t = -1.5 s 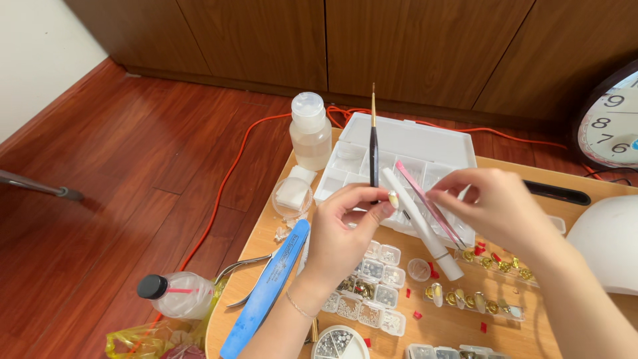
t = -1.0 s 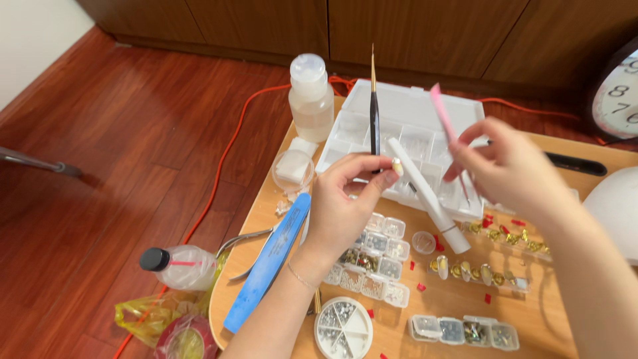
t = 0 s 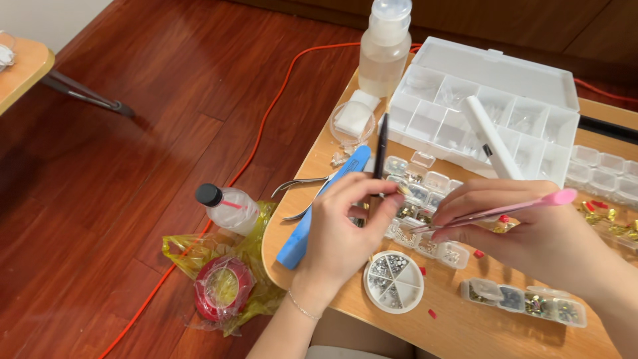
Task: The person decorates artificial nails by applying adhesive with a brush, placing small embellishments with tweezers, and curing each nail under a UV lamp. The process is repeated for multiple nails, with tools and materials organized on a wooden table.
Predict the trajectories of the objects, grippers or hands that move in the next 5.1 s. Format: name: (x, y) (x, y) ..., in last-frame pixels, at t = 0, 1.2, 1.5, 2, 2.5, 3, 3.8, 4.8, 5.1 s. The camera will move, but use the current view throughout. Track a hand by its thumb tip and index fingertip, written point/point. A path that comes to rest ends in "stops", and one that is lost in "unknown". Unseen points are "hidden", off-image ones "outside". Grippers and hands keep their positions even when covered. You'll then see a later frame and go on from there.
thin black nail brush with gold tip: (382, 145) (386, 160) (385, 161) (385, 161) (384, 159) (388, 164) (399, 169) (399, 168) (395, 162)
pink tweezers: (498, 210) (467, 218) (473, 212) (488, 205) (502, 182) (525, 149) (515, 153) (519, 154) (534, 143)
artificial nail on small gold stand: (403, 188) (403, 205) (403, 205) (404, 206) (404, 204) (406, 205) (415, 209) stops
left hand: (399, 198)/(401, 190) (393, 209)/(396, 204) (394, 209)/(397, 206) (395, 211)/(395, 207) (394, 211)/(397, 204) (406, 214)/(399, 214) (417, 217)/(409, 218) (417, 218)/(409, 219) (408, 214)/(413, 203)
right hand: (443, 235)/(435, 238) (424, 233)/(420, 237) (428, 233)/(423, 230) (447, 231)/(437, 226) (450, 222)/(447, 215) (485, 170)/(475, 166) (472, 173)/(466, 172) (472, 176)/(469, 172) (496, 161)/(487, 159)

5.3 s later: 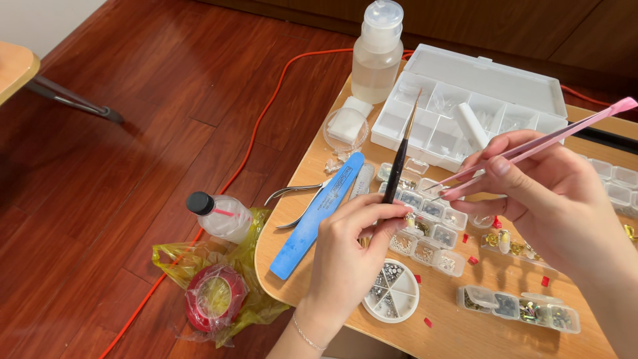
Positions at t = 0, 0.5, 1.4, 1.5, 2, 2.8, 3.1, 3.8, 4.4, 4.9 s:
thin black nail brush with gold tip: (397, 169) (408, 172) (425, 182) (426, 182) (417, 176) (416, 172) (404, 168) (402, 168) (404, 168) (417, 163)
pink tweezers: (528, 150) (520, 153) (504, 160) (503, 160) (512, 155) (518, 153) (524, 153) (538, 158) (538, 159) (554, 144)
artificial nail on small gold stand: (410, 219) (407, 217) (415, 223) (415, 223) (418, 225) (418, 223) (419, 222) (421, 221) (423, 220) (414, 212)
left hand: (401, 220)/(410, 210) (388, 217)/(409, 205) (392, 218)/(413, 214) (396, 219)/(414, 215) (404, 221)/(416, 214) (405, 222)/(419, 214) (407, 224)/(417, 213) (411, 223)/(415, 210) (413, 222)/(416, 211) (404, 210)/(417, 202)
right hand: (495, 166)/(483, 161) (483, 173)/(469, 169) (464, 182)/(457, 192) (466, 182)/(458, 191) (479, 168)/(472, 173) (485, 167)/(474, 173) (487, 167)/(479, 175) (481, 186)/(475, 190) (482, 187)/(476, 190) (522, 158)/(510, 164)

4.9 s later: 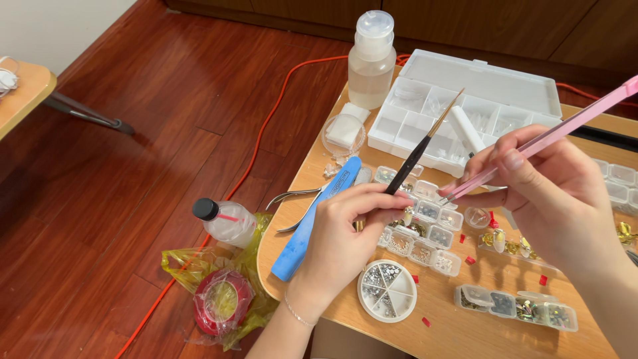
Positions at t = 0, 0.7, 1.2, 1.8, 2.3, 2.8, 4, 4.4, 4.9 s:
thin black nail brush with gold tip: (409, 165) (434, 142) (450, 158) (449, 162) (444, 154) (418, 136) (422, 146) (420, 145) (422, 153)
pink tweezers: (538, 144) (563, 126) (536, 137) (525, 140) (526, 139) (547, 131) (546, 134) (551, 132) (560, 125)
artificial nail on small gold stand: (408, 212) (422, 188) (430, 196) (429, 200) (430, 197) (415, 183) stops
left hand: (398, 211)/(410, 202) (407, 187)/(425, 181) (415, 190)/(430, 189) (413, 192)/(429, 193) (419, 191)/(431, 189) (408, 185)/(416, 178) stops
right hand: (509, 157)/(499, 163) (525, 135)/(510, 141) (496, 154)/(482, 156) (484, 157)/(475, 167) (494, 150)/(481, 152) (521, 136)/(504, 146) (515, 140)/(500, 147) (518, 135)/(506, 146) (515, 142)/(508, 146)

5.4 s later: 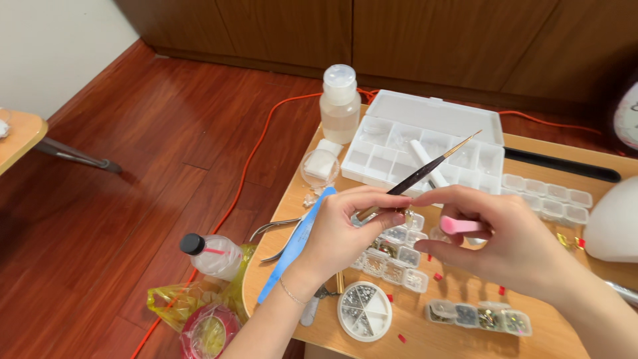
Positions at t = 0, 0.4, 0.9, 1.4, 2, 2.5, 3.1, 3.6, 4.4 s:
thin black nail brush with gold tip: (416, 177) (471, 210) (494, 239) (484, 250) (490, 236) (480, 243) (309, 231) (291, 260) (290, 266)
pink tweezers: (467, 227) (500, 267) (562, 303) (622, 322) (585, 268) (589, 268) (429, 263) (315, 283) (317, 266)
artificial nail on small gold stand: (408, 213) (466, 261) (504, 289) (550, 313) (553, 281) (550, 281) (550, 281) (550, 281) hidden
left hand: (403, 217)/(411, 201) (449, 252)/(463, 234) (480, 293)/(487, 267) (466, 301)/(471, 274) (471, 279)/(483, 261) (438, 260)/(469, 265) (296, 258)/(296, 240) (288, 285)/(283, 261) (299, 284)/(285, 261)
right hand: (421, 250)/(415, 212) (460, 269)/(459, 253) (502, 309)/(506, 289) (551, 325)/(551, 309) (550, 287)/(545, 280) (553, 296)/(557, 268) (449, 269)/(436, 262) (330, 266)/(331, 277) (482, 269)/(455, 255)

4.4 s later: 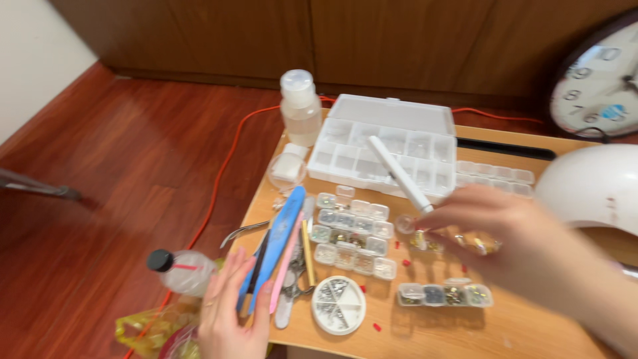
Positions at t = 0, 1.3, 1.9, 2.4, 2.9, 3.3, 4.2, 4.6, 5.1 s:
artificial nail on small gold stand: hidden (560, 281) outside outside outside hidden hidden hidden hidden
clear holder strip with artificial nails: (454, 242) (490, 277) outside (632, 255) (616, 258) (617, 236) hidden hidden hidden
white UV nail lamp: (596, 187) (596, 187) (632, 211) (617, 191) (619, 188) (620, 188) (617, 211) (619, 213) outside
left hand: (268, 281)/(252, 260) (401, 271)/(393, 233) outside outside/(619, 141) outside/(615, 141) outside/(614, 140) (637, 230)/(621, 160) outside/(624, 159) (542, 222)/(551, 200)
right hand: (434, 241)/(410, 230) (556, 290)/(564, 279) outside outside outside outside outside outside outside

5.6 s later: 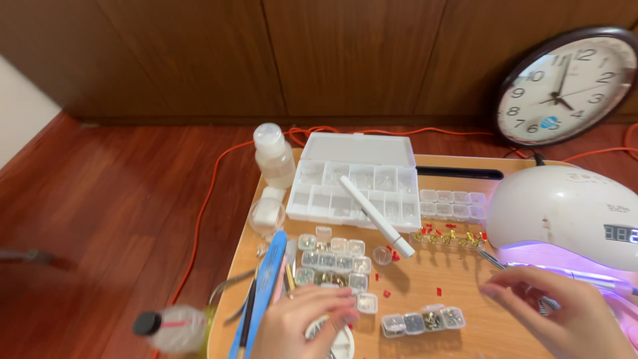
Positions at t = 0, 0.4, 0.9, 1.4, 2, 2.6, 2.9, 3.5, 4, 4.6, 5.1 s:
clear holder strip with gold stands and red tabs: (449, 238) (449, 238) (417, 239) (419, 269) (402, 277) (407, 272) (404, 273) (404, 273) (404, 273) (397, 269) (397, 267)
white pen-shaped tool: (376, 216) (376, 216) (376, 216) (376, 216) (348, 209) (368, 189) (334, 181) stops
left hand: (355, 315)/(356, 304) (362, 348)/(362, 325) (382, 332)/(371, 319) (372, 311)/(374, 298) (369, 242)/(350, 229) (341, 211)/(353, 206) (302, 191)/(319, 189) (303, 192)/(319, 186) (321, 202)/(329, 173) (330, 251)/(339, 250) (335, 260)/(335, 250)
right hand: (490, 292)/(487, 294) (437, 253)/(431, 217) (428, 250)/(409, 226) (430, 273)/(414, 256) (410, 293)/(395, 270) (416, 292)/(403, 262) (419, 293)/(402, 263) (408, 284)/(398, 248) (409, 283)/(395, 250) (405, 276)/(398, 267) (406, 275)/(397, 265)

